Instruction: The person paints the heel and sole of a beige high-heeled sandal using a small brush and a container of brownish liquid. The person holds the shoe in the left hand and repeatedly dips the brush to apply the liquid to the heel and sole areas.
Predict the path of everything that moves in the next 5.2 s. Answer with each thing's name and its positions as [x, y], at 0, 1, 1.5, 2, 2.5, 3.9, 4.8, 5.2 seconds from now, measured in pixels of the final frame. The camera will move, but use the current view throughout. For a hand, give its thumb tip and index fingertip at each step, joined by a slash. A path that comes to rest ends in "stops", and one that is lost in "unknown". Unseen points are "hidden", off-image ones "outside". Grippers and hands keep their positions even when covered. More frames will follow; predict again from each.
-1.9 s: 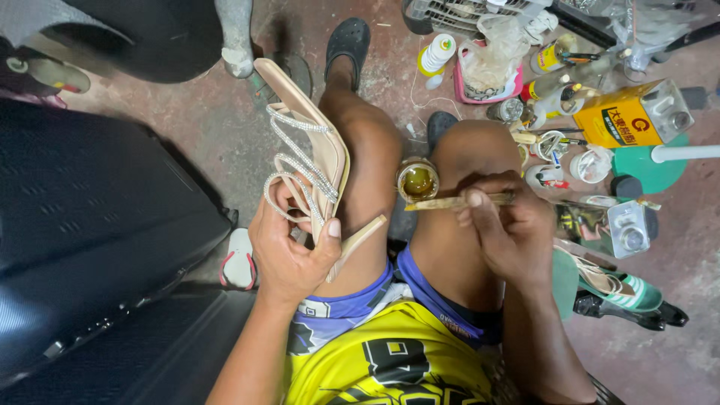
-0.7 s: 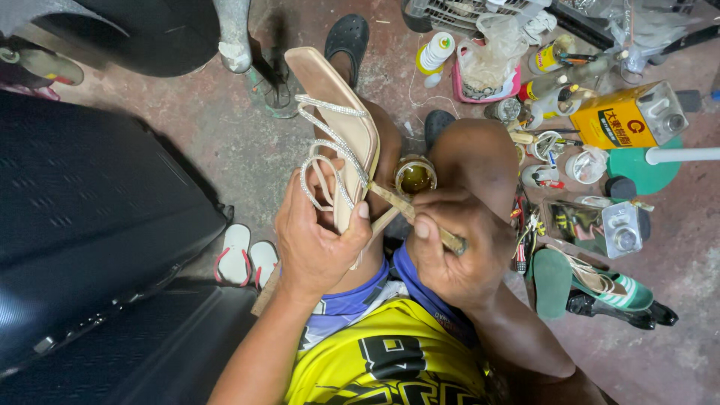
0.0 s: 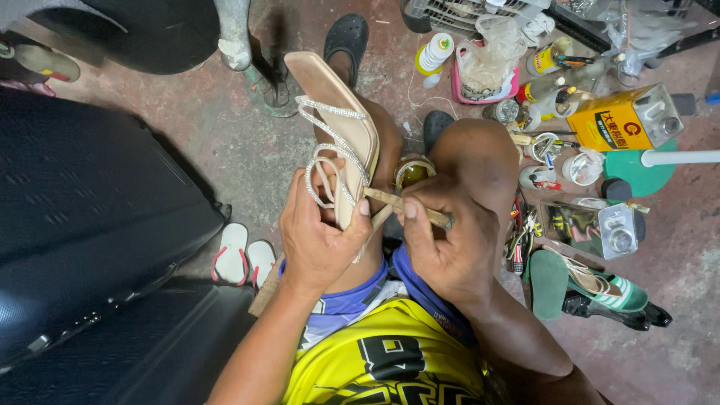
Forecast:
beige high-heeled sandal with rhinestone straps: [347, 155] [359, 157] [348, 159] [330, 169] [307, 170] [284, 156] [315, 150] [316, 152]
small wooden brush stick: [407, 206] [429, 170] [419, 171] [549, 125] [416, 189] [452, 104] [427, 182] [486, 173]
left hand: [365, 200]/[337, 159] [362, 211]/[347, 169] [343, 215]/[335, 172] [320, 211]/[320, 179] [278, 214]/[299, 180] [284, 209]/[272, 170] [315, 203]/[303, 168] [313, 204]/[303, 168]
right hand: [407, 202]/[416, 200] [421, 161]/[440, 158] [412, 166]/[433, 160] [615, 155]/[611, 137] [406, 193]/[409, 137] [440, 122]/[440, 116] [431, 179]/[431, 170] [546, 155]/[520, 168]

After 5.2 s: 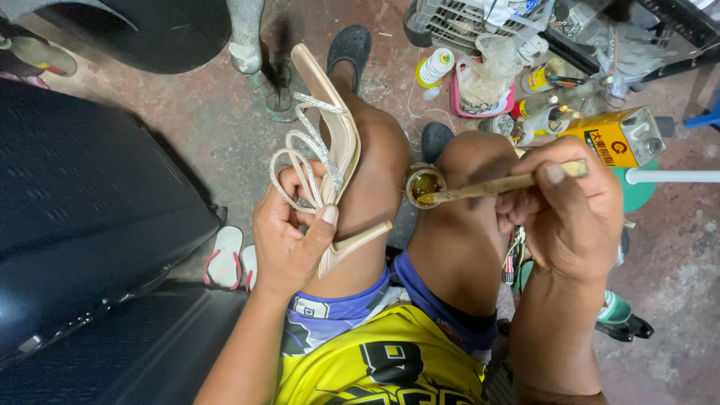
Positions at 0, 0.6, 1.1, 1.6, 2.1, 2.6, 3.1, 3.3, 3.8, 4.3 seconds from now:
beige high-heeled sandal with rhinestone straps: [336, 158] [345, 158] [347, 150] [346, 147] [343, 144] [325, 168] [323, 166] [321, 162] [324, 161] [321, 146]
small wooden brush stick: [501, 185] [475, 207] [430, 192] [431, 184] [429, 179] [580, 129] [397, 157] [374, 136] [356, 140] [360, 163]
left hand: [333, 209]/[321, 173] [346, 214]/[332, 170] [351, 217]/[333, 173] [351, 216]/[328, 173] [350, 215]/[325, 173] [318, 211]/[314, 176] [313, 218]/[306, 178] [313, 210]/[307, 176] [318, 210]/[310, 173] [319, 202]/[307, 165]
right hand: [559, 170]/[533, 181] [503, 219]/[497, 196] [431, 189]/[443, 182] [431, 178]/[435, 173] [434, 169]/[435, 165] [653, 149]/[643, 124] [399, 169]/[379, 142] [380, 146]/[358, 111] [370, 147]/[357, 131] [379, 172]/[359, 154]

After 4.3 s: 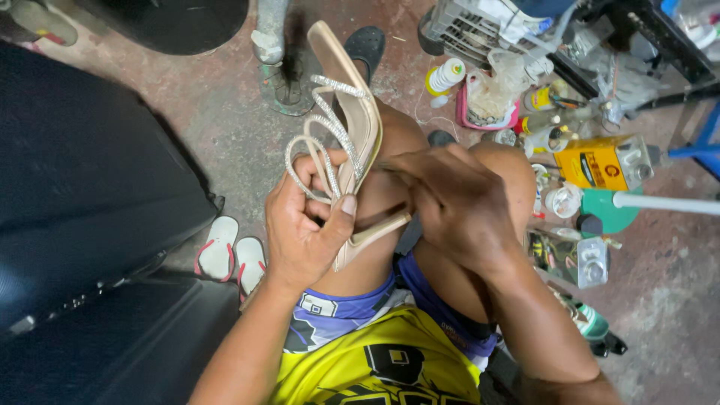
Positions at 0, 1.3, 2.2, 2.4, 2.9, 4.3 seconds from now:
beige high-heeled sandal with rhinestone straps: [354, 146] [374, 147] [377, 146] [380, 144] [379, 140] [389, 141]
small wooden brush stick: [394, 168] [423, 140] [413, 177] [417, 169] [413, 167] [422, 168]
left hand: [348, 203]/[338, 164] [371, 203]/[363, 159] [377, 190]/[366, 156] [381, 190]/[368, 156] [381, 186]/[368, 152] [390, 180]/[382, 154]
right hand: [411, 178]/[395, 158] [440, 156]/[434, 132] [422, 181]/[416, 164] [427, 177]/[424, 159] [426, 177]/[421, 159] [430, 178]/[432, 163]

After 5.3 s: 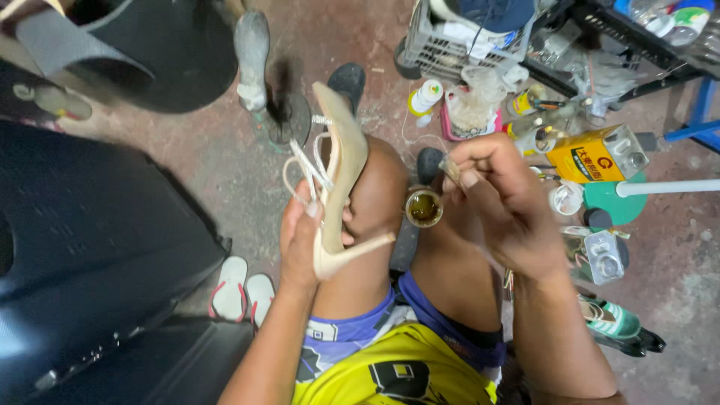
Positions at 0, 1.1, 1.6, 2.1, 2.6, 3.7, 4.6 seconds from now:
beige high-heeled sandal with rhinestone straps: [341, 178] [356, 182] [363, 189] [362, 188] [354, 172] [253, 198] [256, 218]
small wooden brush stick: [456, 174] [434, 193] [449, 199] [466, 206] [517, 208] [568, 224] hidden
left hand: [316, 200]/[332, 178] [325, 208]/[341, 182] [323, 213]/[347, 191] [336, 218]/[349, 193] [344, 216]/[338, 182] [272, 186]/[231, 173] [456, 373]/[441, 351]
right hand: [461, 172]/[453, 159] [395, 202]/[385, 176] [407, 217]/[362, 174] [417, 205]/[410, 195] [469, 205]/[464, 188] [529, 211]/[530, 199] [456, 251]/[460, 246]

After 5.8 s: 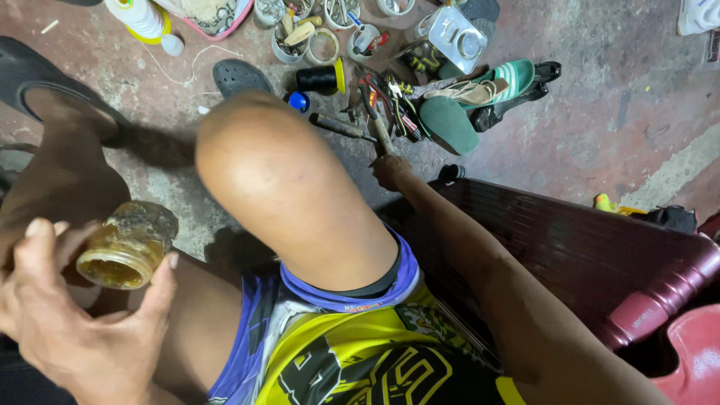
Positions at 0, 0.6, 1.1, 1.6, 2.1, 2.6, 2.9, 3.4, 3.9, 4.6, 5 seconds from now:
beige high-heeled sandal with rhinestone straps: [467, 91] [467, 91] [456, 83] [486, 72] [566, 36] [470, 38] [405, 42] [315, 76] [166, 98] [9, 158] outside
small glass jar of brown liquid: [127, 245] [117, 199] [123, 197] [130, 194] [136, 192] [154, 267] [165, 267] stops
left hand: [159, 272]/[55, 252] [155, 224]/[75, 193] unknown
right hand: [361, 172]/[369, 167] [439, 98]/[433, 84] [468, 38]/[464, 36] [525, 38]/[519, 39] outside outside outside outside outside outside [106, 398]/[10, 339]

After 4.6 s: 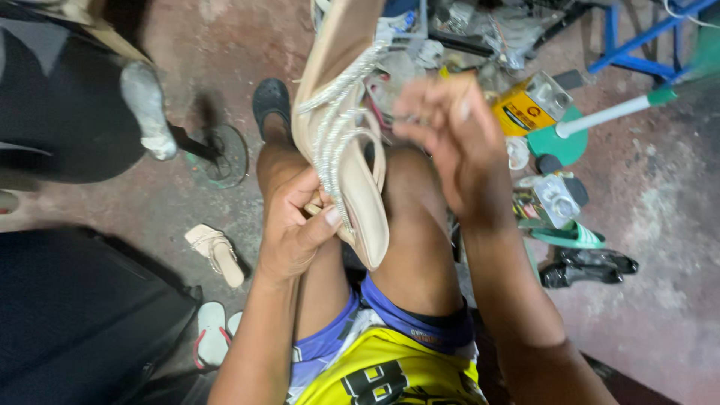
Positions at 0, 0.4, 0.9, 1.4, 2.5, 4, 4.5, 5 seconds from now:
beige high-heeled sandal with rhinestone straps: [338, 129] [295, 110] [294, 106] [291, 107] [247, 92] hidden [268, 97] [269, 125]
small wooden brush stick: hidden hidden hidden hidden hidden [432, 260] [474, 226] [546, 169]
left hand: [338, 213]/[353, 175] [303, 187]/[326, 163] [267, 174]/[272, 146] [281, 166]/[288, 165] [287, 175]/[267, 134] unknown
right hand: [460, 111]/[427, 107] [342, 259]/[348, 194] [359, 205]/[354, 177] [357, 203]/[348, 172] [371, 218]/[412, 153] [434, 233]/[449, 228] [430, 217]/[434, 222] [553, 147]/[541, 155]

